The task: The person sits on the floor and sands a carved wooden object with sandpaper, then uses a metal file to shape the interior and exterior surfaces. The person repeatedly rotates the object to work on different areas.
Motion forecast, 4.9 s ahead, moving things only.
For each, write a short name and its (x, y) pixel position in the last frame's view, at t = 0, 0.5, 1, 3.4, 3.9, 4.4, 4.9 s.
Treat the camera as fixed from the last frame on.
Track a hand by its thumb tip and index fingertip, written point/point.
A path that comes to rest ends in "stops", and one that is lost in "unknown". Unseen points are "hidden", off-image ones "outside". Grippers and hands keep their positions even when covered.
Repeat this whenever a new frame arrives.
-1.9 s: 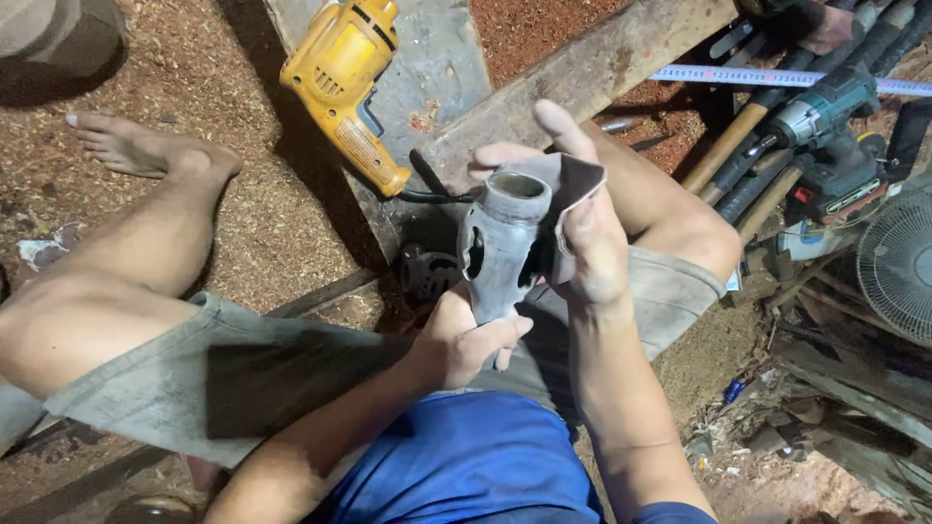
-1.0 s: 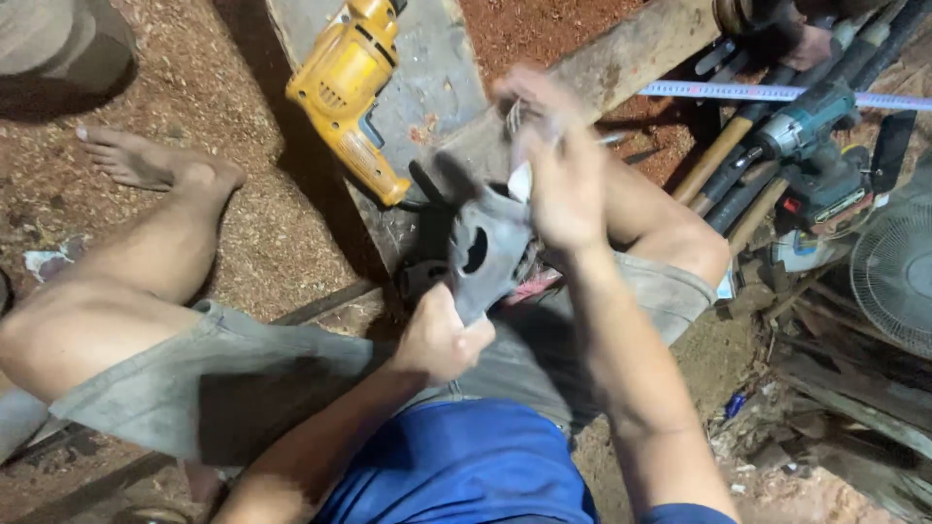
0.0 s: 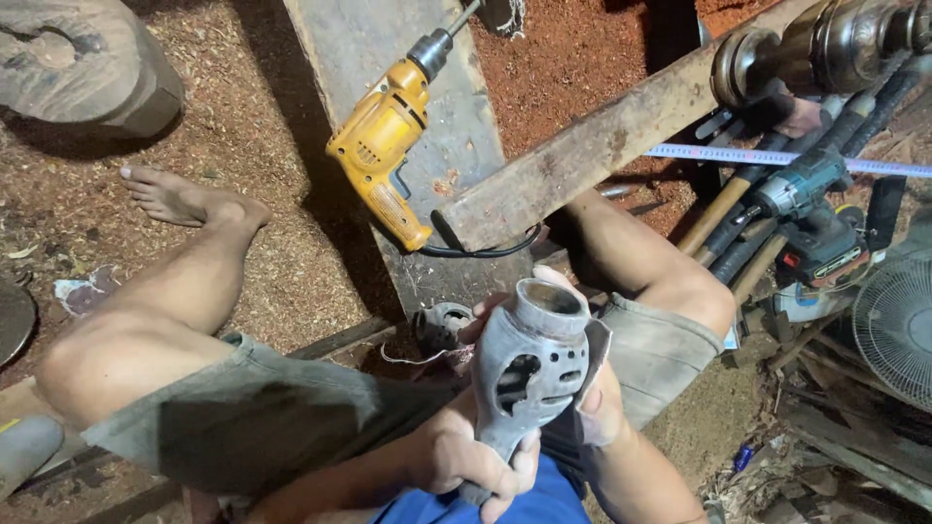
carved wooden object: (524, 378) (518, 342) (505, 235) hidden (695, 303) (766, 384) (778, 369)
folded piece of sandpaper: (594, 354) (586, 319) hidden (509, 302) stops
metal file with wooden handle: hidden hidden hidden outside (534, 339) (592, 377) (643, 353)
left hand: (511, 494)/(514, 475) (515, 414)/(511, 421) (541, 321)/(546, 309) outside (510, 365)/(540, 326) (564, 399)/(611, 366) (651, 378)/(684, 348)
right hand: (590, 400)/(536, 275) (569, 354)/(525, 262) (497, 259)/(489, 220) unknown

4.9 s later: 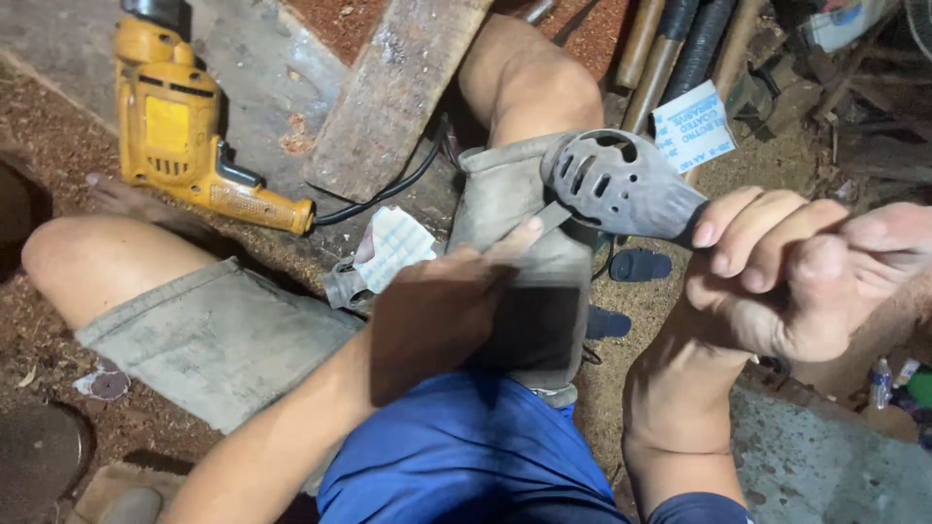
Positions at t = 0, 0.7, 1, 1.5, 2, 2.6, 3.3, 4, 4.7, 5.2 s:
carved wooden object: (663, 201) (665, 190) (664, 188) (673, 183) (652, 188) (643, 190) (717, 223) (705, 309) (599, 121) (580, 126)
metal file with wooden handle: (473, 269) (490, 286) (491, 276) (489, 298) (487, 289) (483, 286) (314, 382) (532, 417) (355, 301) (393, 286)
left hand: (497, 292)/(525, 236) (501, 309)/(524, 251) (500, 310)/(500, 305) (490, 341)/(499, 300) (501, 321)/(522, 268) (497, 325)/(512, 285) (344, 390)/(327, 344) (529, 389)/(558, 333) (386, 313)/(376, 294) (409, 303)/(407, 284)
right hand: (843, 251)/(877, 218) (860, 212)/(878, 185) (863, 201)/(880, 179) (692, 170)/(697, 150) (695, 164)/(697, 148) (682, 172)/(683, 151) (805, 207)/(738, 206) (824, 317)/(723, 289) (623, 40)/(606, 17) (567, 60)/(575, 35)

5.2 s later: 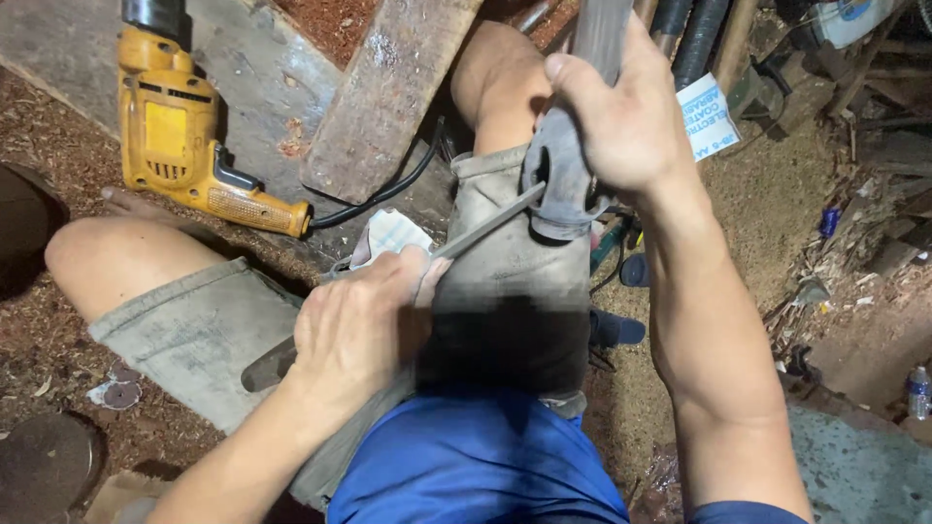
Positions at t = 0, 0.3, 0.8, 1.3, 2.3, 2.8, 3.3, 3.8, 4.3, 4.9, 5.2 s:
carved wooden object: (578, 124) (567, 133) (554, 138) (554, 135) (569, 144) (560, 158) (546, 161) (539, 153) (535, 160) (531, 162) (586, 151)
metal file with wooden handle: (408, 277) (403, 283) (412, 246) (409, 276) (407, 289) (373, 275) (392, 253) (381, 266) (383, 261) (374, 255) (296, 261)
left hand: (423, 293)/(421, 274) (427, 274)/(427, 272) (446, 238)/(434, 246) (444, 247)/(422, 265) (435, 281)/(410, 297) (408, 253)/(364, 263) (440, 220)/(428, 238) (435, 230)/(412, 248) (441, 225)/(411, 269) (444, 214)/(409, 255) (314, 273)/(307, 285)
right hand: (563, 63)/(570, 42) (546, 61)/(571, 18) (549, 57)/(557, 46) (548, 59)/(558, 45) (555, 75)/(542, 95) (542, 85)/(540, 94) (510, 93)/(528, 87) (525, 93)/(527, 80) (526, 106)/(528, 75) (517, 108)/(532, 79) (562, 90)/(568, 85)

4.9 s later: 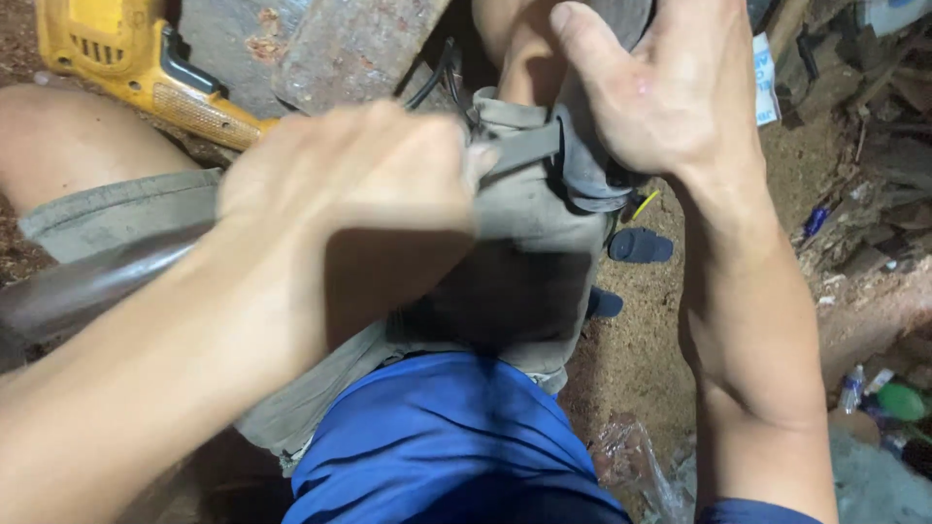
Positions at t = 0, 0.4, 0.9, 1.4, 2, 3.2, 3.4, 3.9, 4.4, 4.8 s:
carved wooden object: (590, 109) (653, 107) (638, 242) (658, 175) (715, 138) (661, 133) (655, 134) (658, 130) (650, 128) (647, 124)
metal file with wooden handle: (386, 196) (294, 193) (351, 276) (429, 303) (471, 285) (489, 245) (497, 260) (497, 236) (486, 259) (488, 252)
left hand: (482, 158)/(427, 202) (317, 211)/(305, 225) (411, 298)/(395, 266) (530, 347)/(477, 221) (505, 285)/(521, 221) (535, 230)/(558, 168) (529, 242)/(551, 180) (532, 227)/(558, 154) (501, 251)/(541, 178) (509, 243)/(544, 177)
right hand: (589, 34)/outside (647, 20)/(650, 17) (718, 136)/(565, 57) (780, 126)/outside (821, 155)/(798, 158) (759, 165)/(737, 161) (754, 171)/(729, 164) (756, 169)/(734, 167) (756, 164)/(726, 162) (735, 166)/(725, 162)

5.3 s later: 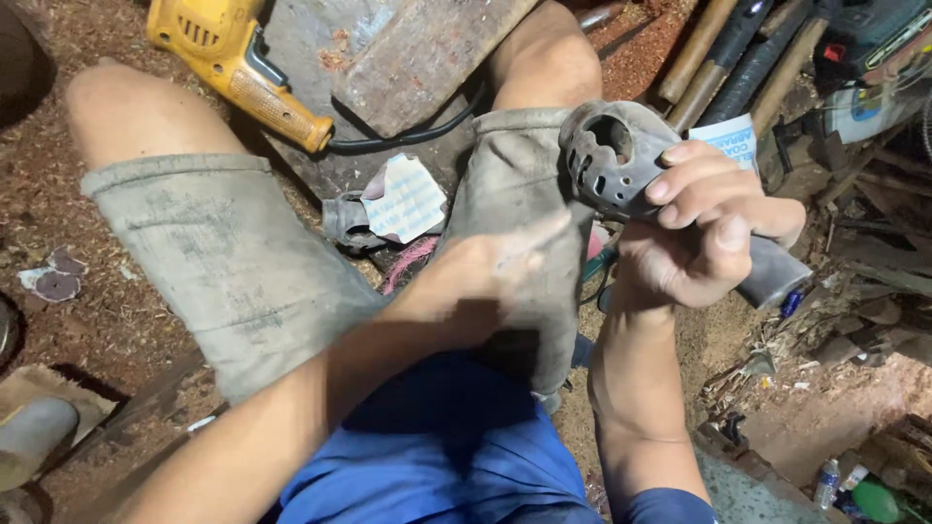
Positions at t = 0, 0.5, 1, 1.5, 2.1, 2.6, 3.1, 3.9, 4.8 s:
carved wooden object: (655, 178) (713, 233) (667, 389) (615, 239) (613, 260) (545, 177) (716, 179) (644, 139) (626, 151)
metal file with wooden handle: (495, 269) (350, 322) (397, 366) (386, 299) (407, 312) (341, 241) (475, 227) (407, 251) (421, 249)
left hand: (542, 252)/(579, 194) (411, 338)/(400, 270) (513, 456)/(472, 291) (478, 339)/(454, 218) (505, 346)/(434, 241) (410, 227)/(398, 177) (498, 225)/(496, 237) (456, 233)/(465, 188) (476, 236)/(478, 208)
right hand: (728, 219)/(714, 218) outside/(836, 275) outside/(856, 439) (559, 327)/(585, 312) (517, 344)/(542, 326) (687, 294)/(645, 262) (696, 181)/(710, 138) (659, 85)/(641, 88) (631, 100)/(634, 92)

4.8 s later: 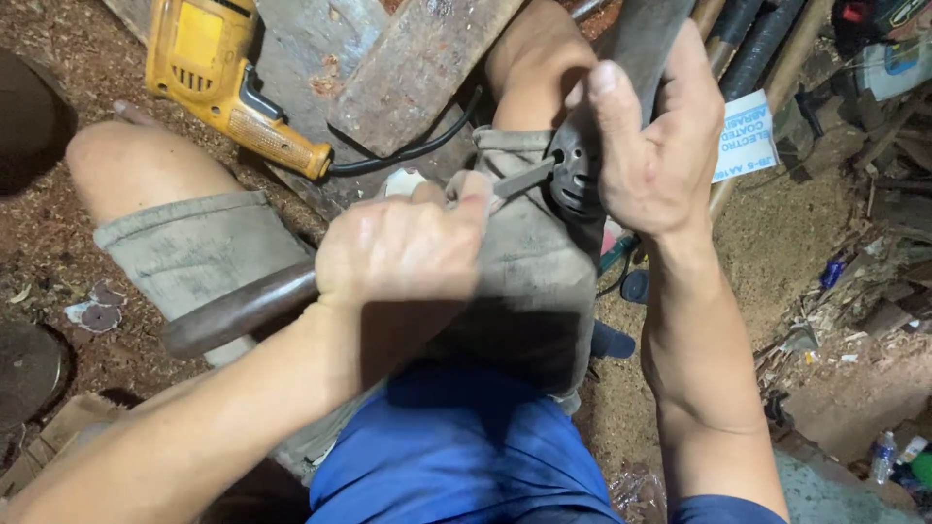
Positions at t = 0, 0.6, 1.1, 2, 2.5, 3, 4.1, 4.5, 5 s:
carved wooden object: (604, 124) (584, 115) (580, 108) (601, 103) (606, 107) (593, 109) (570, 191) (558, 195) (617, 236)
metal file with wooden handle: (408, 240) (404, 210) (393, 189) (396, 169) (404, 171) (405, 171) (415, 258) (419, 268) (388, 298)
left hand: (462, 224)/(463, 195) (482, 190)/(477, 175) (484, 179)/(470, 162) (477, 168)/(472, 127) (497, 171)/(490, 164) (485, 169)/(478, 158) (486, 267)/(473, 208) (487, 277)/(485, 213) (496, 333)/(478, 281)
right hand: (602, 69)/(608, 61) (599, 53)/(606, 38) (600, 52)/(609, 44) (640, 33)/(633, 37) (645, 37)/(635, 42) (617, 48)/(613, 50) (604, 110)/(591, 34) (591, 96)/(554, 45) (726, 207)/(675, 83)

